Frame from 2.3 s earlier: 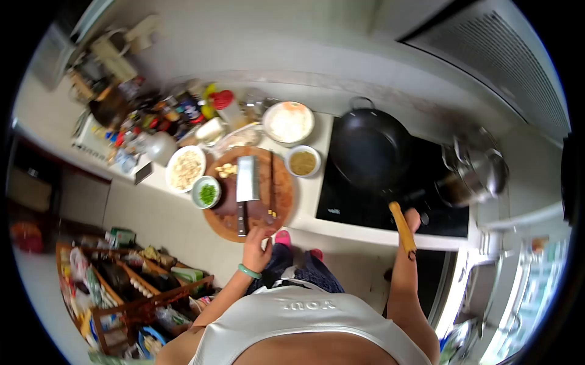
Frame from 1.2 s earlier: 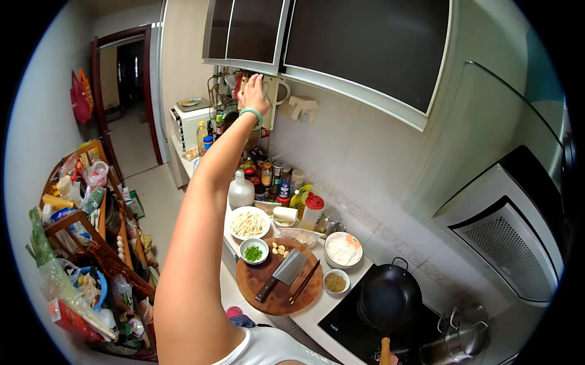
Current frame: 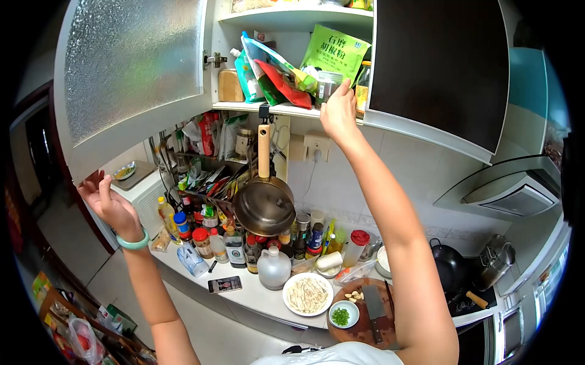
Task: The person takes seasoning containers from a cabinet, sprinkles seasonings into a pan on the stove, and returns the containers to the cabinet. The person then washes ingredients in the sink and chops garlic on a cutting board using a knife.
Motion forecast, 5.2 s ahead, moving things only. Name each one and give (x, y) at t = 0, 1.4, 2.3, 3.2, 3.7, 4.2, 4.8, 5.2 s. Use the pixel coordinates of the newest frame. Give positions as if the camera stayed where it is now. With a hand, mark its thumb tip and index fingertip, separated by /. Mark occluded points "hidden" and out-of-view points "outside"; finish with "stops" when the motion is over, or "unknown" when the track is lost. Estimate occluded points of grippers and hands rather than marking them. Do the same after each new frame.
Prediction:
clear jar of peppercorns: (327, 91) (455, 303) (475, 258) (484, 251) (479, 255) (478, 256) (474, 257) (478, 254)
round silvery jar lid: (329, 76) (457, 295) (467, 262) (475, 257) (463, 258) (462, 257) (466, 261) (471, 258)
left hand: (103, 178)/(82, 167) (459, 300)/(461, 288) (472, 268)/(470, 256) (479, 262)/(477, 251) (463, 264)/(465, 252) (458, 260)/(466, 257) (472, 267)/(468, 256) (476, 263)/(472, 253)
right hand: (326, 104)/(350, 82) (444, 311)/(455, 292) (478, 260)/(477, 249) (487, 252)/(486, 243) (480, 260)/(481, 248) (479, 262)/(481, 249) (477, 259)/(476, 249) (480, 254)/(480, 245)

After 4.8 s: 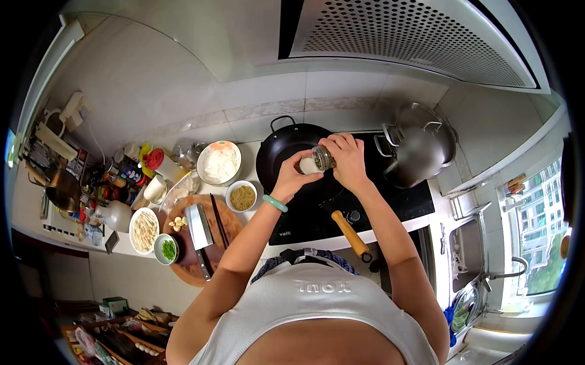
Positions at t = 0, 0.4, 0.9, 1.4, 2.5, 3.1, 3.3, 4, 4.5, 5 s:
clear jar of peppercorns: (324, 157) (325, 154) (334, 152) (348, 159) (274, 220) (128, 288) (114, 283) (79, 258) (59, 249) (17, 185)
round silvery jar lid: (308, 165) (309, 162) (309, 160) (299, 149) (269, 221) (105, 297) (91, 294) (61, 246) (45, 237) hidden
left hand: (322, 177)/(316, 154) (324, 173)/(317, 150) (319, 172)/(315, 145) (303, 164)/(309, 137) (282, 243)/(281, 196) (126, 304)/(103, 276) (111, 307)/(93, 274) (57, 251)/(55, 241) (49, 249)/(45, 232) unknown
right hand: (337, 159)/(324, 143) (337, 154)/(324, 137) (337, 167)/(336, 139) (348, 177)/(350, 147) (261, 242)/(268, 195) (127, 294)/(116, 268) (121, 295)/(111, 265) (72, 244)/(72, 262) (56, 253)/(56, 231) unknown

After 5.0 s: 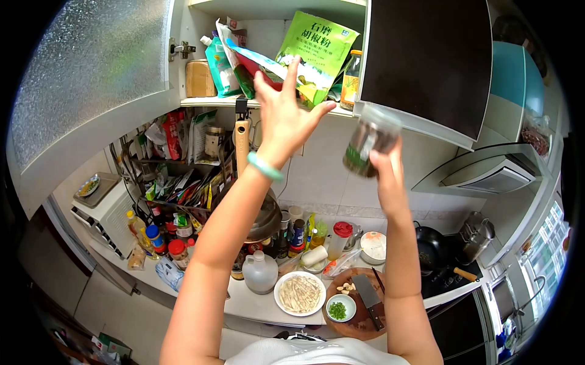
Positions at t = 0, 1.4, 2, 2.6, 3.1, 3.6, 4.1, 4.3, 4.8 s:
dark cabinet door, right-hinged: (425, 62) (425, 62) (426, 57) (474, 68) (536, 136) (534, 155) (537, 185) stops
clear jar of peppercorns: (370, 146) (330, 86) (330, 86) (330, 86) (330, 86) (330, 86) (330, 86) (330, 86) hidden
round silvery jar lid: (380, 119) (332, 68) (332, 68) (332, 68) (332, 68) (332, 68) (332, 68) (332, 68) hidden
blue-labelled spice jar: hidden hidden hidden (414, 109) (414, 109) (417, 113) (458, 144) (448, 267) (396, 331)
white square jar lid: hidden hidden hidden (419, 91) (419, 91) (426, 94) (469, 129) (458, 249) (404, 316)
left hand: (327, 106)/(295, 63) (299, 100)/(284, 71) (303, 97)/(304, 80) (327, 108)/(320, 84) (394, 118)/(407, 99) (428, 103)/(425, 85) (465, 150)/(479, 121) (455, 271)/(470, 233) (411, 324)/(422, 302)
right hand: (373, 151)/(382, 125) (350, 92)/(378, 63) (357, 88)/(375, 41) (459, 143)/(504, 75) unknown

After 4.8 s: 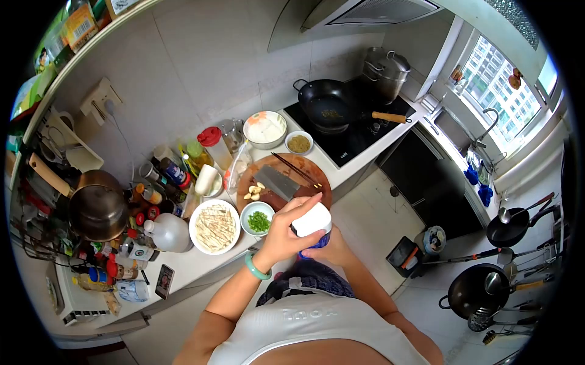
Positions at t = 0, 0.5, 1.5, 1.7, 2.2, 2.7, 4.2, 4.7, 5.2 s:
blue-labelled spice jar: (317, 237) (339, 203) (345, 134) (344, 134) (353, 136) (363, 133) (378, 129) (361, 127) (365, 126)
white square jar lid: (311, 220) (332, 181) (329, 144) (327, 143) (336, 144) (342, 141) (337, 99) (343, 133) (349, 132)
left hand: (321, 233)/(323, 197) (349, 185)/(342, 167) (315, 135)/(327, 135) (314, 134)/(326, 135) (324, 133)/(334, 135) (331, 130)/(344, 134) (326, 92)/(341, 94) (330, 123)/(343, 127) (338, 122)/(349, 125)
right hand: (302, 253)/(307, 212) (320, 208)/(338, 178) (354, 137)/(340, 119) (353, 135)/(339, 118) (359, 133)/(347, 120) (367, 139)/(363, 118) (371, 139)/(383, 117) (368, 132)/(357, 111) (374, 129)/(362, 112)

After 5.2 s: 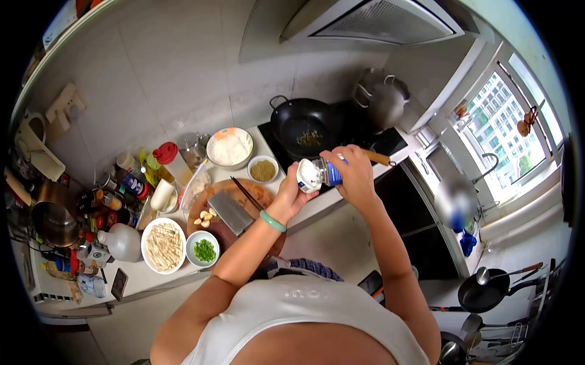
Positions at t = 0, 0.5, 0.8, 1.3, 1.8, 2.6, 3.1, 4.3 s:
blue-labelled spice jar: (330, 172) (332, 171) (337, 170) (357, 183) (365, 192) (250, 200) (188, 263) hidden
white square jar lid: (308, 176) (309, 176) (312, 173) (320, 106) (313, 103) (232, 182) (164, 231) hidden
left hand: (297, 163)/(311, 166) (297, 163)/(313, 169) (299, 159)/(315, 165) (322, 108)/(323, 97) (313, 94)/(314, 94) (245, 188)/(235, 158) (174, 257)/(170, 205) unknown
right hand: (338, 178)/(325, 157) (341, 181)/(328, 159) (342, 182)/(338, 153) (343, 197)/(362, 171) (350, 201)/(370, 181) (237, 201)/(259, 173) (176, 269)/(175, 211) unknown

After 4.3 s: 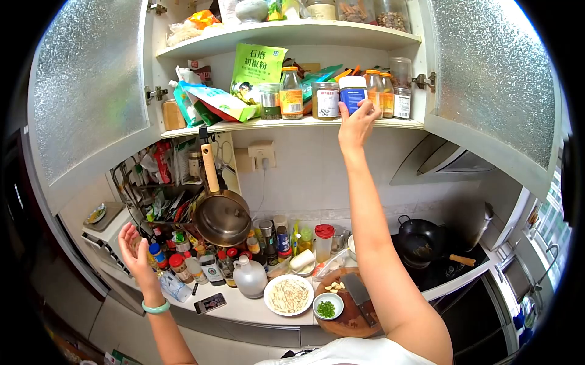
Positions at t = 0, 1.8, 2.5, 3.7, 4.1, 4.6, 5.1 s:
steel cleaver with dark handle: (357, 293) (357, 293) (354, 294) (369, 298) stops
peeled garlic clove: hidden hidden (343, 284) (364, 299) (364, 299) (363, 300) (358, 301)

